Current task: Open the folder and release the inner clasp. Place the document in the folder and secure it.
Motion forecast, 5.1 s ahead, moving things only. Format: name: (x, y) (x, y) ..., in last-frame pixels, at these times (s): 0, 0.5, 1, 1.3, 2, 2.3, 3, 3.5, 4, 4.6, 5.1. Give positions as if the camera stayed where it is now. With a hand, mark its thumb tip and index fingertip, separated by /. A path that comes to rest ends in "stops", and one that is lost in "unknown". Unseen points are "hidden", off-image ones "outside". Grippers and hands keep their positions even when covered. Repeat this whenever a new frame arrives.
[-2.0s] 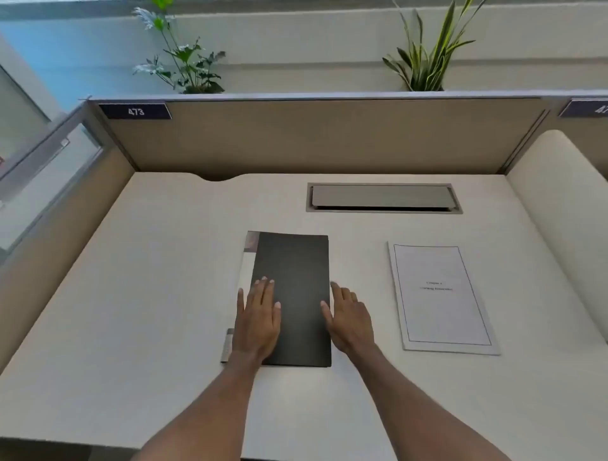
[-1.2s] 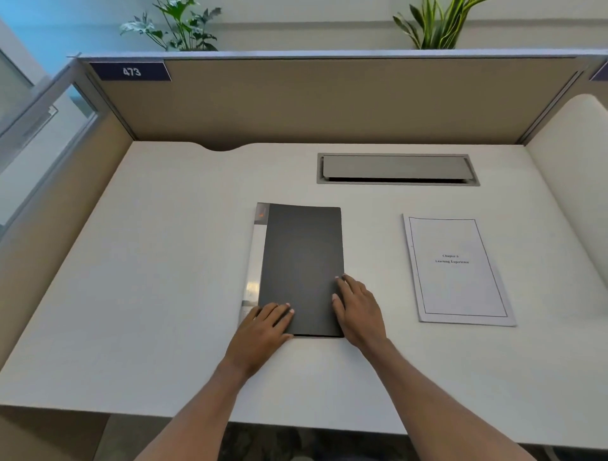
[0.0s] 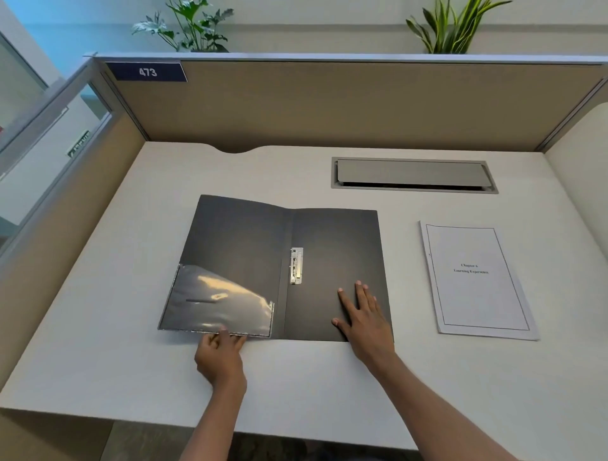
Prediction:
left hand: (224, 329)/(230, 335) (231, 330)/(204, 328) (277, 267)/(270, 245) (287, 259)/(272, 239) (287, 271)/(275, 242) (287, 270)/(275, 242) (287, 269)/(276, 244) (285, 269)/(273, 240) (285, 265)/(274, 239) (328, 252)/(317, 228) (445, 285)/(420, 260)
right hand: (335, 314)/(344, 285) (335, 315)/(344, 285) (309, 282)/(324, 263) (293, 273)/(317, 259) (289, 275)/(315, 263) (289, 275)/(314, 263) (293, 262)/(291, 265) (298, 235)/(294, 232) (296, 233)/(294, 233) (350, 246)/(354, 233) (488, 280)/(516, 265)

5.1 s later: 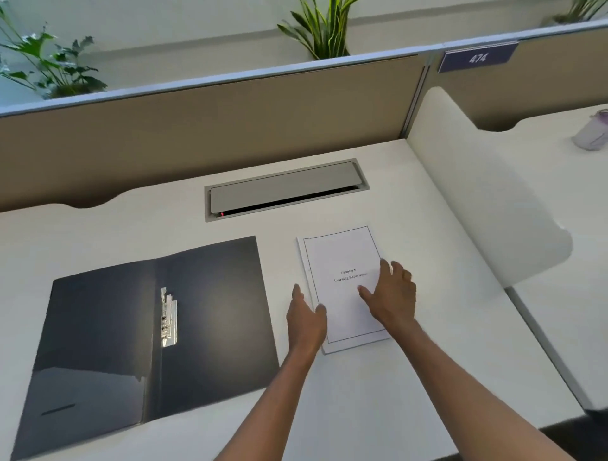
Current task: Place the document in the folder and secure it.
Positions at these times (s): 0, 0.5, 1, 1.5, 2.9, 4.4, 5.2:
white printed document: (346, 286) (354, 284) (354, 285) (352, 280) (228, 312) (220, 313) (220, 316)
left hand: (317, 304)/(293, 283) (334, 295)/(305, 288) (319, 296)/(322, 292) (313, 293)/(310, 287) (138, 318)/(138, 308) (140, 312)/(152, 305) (164, 268)/(175, 267)
right hand: (360, 285)/(384, 262) (375, 296)/(395, 272) (377, 298)/(396, 275) (381, 274)/(393, 267) (258, 309)/(255, 306) (244, 296)/(257, 294) (258, 307)/(259, 308)

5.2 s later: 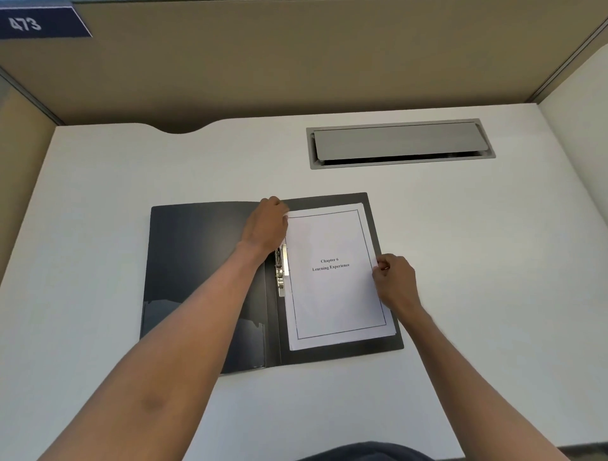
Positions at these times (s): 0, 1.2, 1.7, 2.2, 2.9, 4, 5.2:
left hand: (278, 214)/(284, 214) (309, 211)/(319, 206) (267, 215)/(269, 218) (276, 219)/(276, 211) (279, 221)/(277, 214) (273, 225)/(272, 217) (270, 241)/(271, 249)
right hand: (381, 271)/(379, 272) (349, 355)/(342, 353) (374, 275)/(380, 271) (369, 276)/(377, 261) (345, 288)/(363, 256) (344, 288)/(352, 253) (352, 289)/(324, 261)

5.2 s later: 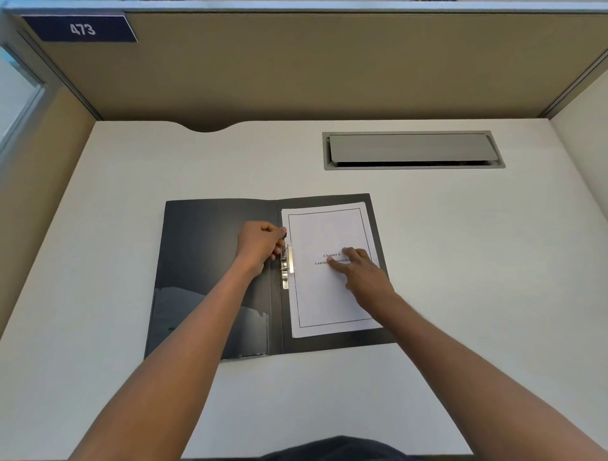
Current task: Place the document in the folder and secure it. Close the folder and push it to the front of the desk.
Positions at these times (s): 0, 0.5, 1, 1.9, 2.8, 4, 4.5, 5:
dark gray folder: (273, 275) (273, 275) (273, 275) (273, 275) (273, 275) (275, 274) (273, 273) (291, 271)
left hand: (282, 231)/(283, 239) (286, 269)/(285, 267) (285, 280)/(284, 285) (291, 283)/(282, 293) (287, 282)/(283, 285) (188, 229)/(169, 232) (161, 220)/(160, 217) (239, 162)/(241, 166)
right hand: (358, 283)/(332, 255) (358, 282)/(332, 255) (359, 281)/(333, 256) (358, 282)/(333, 256) (357, 280)/(332, 254) (286, 328)/(297, 290) (288, 331)/(298, 294) (295, 294)/(305, 262)

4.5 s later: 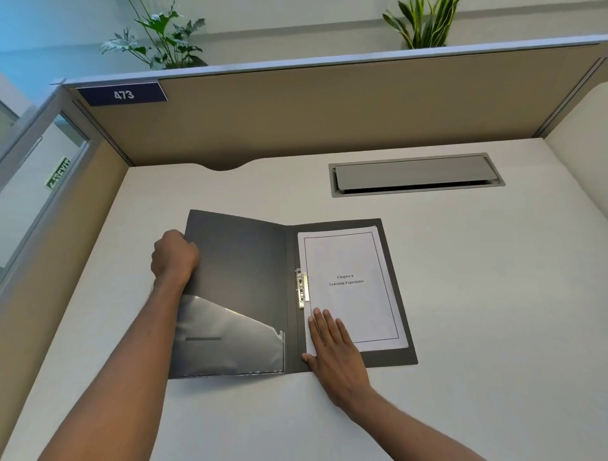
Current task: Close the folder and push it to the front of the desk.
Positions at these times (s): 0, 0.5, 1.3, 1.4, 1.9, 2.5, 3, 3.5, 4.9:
dark gray folder: (289, 297) (307, 294) (355, 289) (356, 291) (354, 294) (352, 296) (347, 298) (350, 293) (282, 209)
left hand: (186, 250)/(185, 247) (255, 194)/(257, 198) (363, 267)/(360, 233) (367, 276)/(362, 240) (370, 290)/(361, 257) (331, 282)/(309, 256) (314, 275)/(298, 273) (308, 274)/(300, 263) (256, 202)/(243, 198)
right hand: (305, 351)/(313, 315) (310, 311)/(317, 282) (379, 288)/(393, 253) (385, 295)/(400, 260) (388, 313)/(402, 279) (383, 314)/(390, 283) (384, 314)/(391, 282) (385, 294)/(401, 277) (307, 209)/(320, 205)

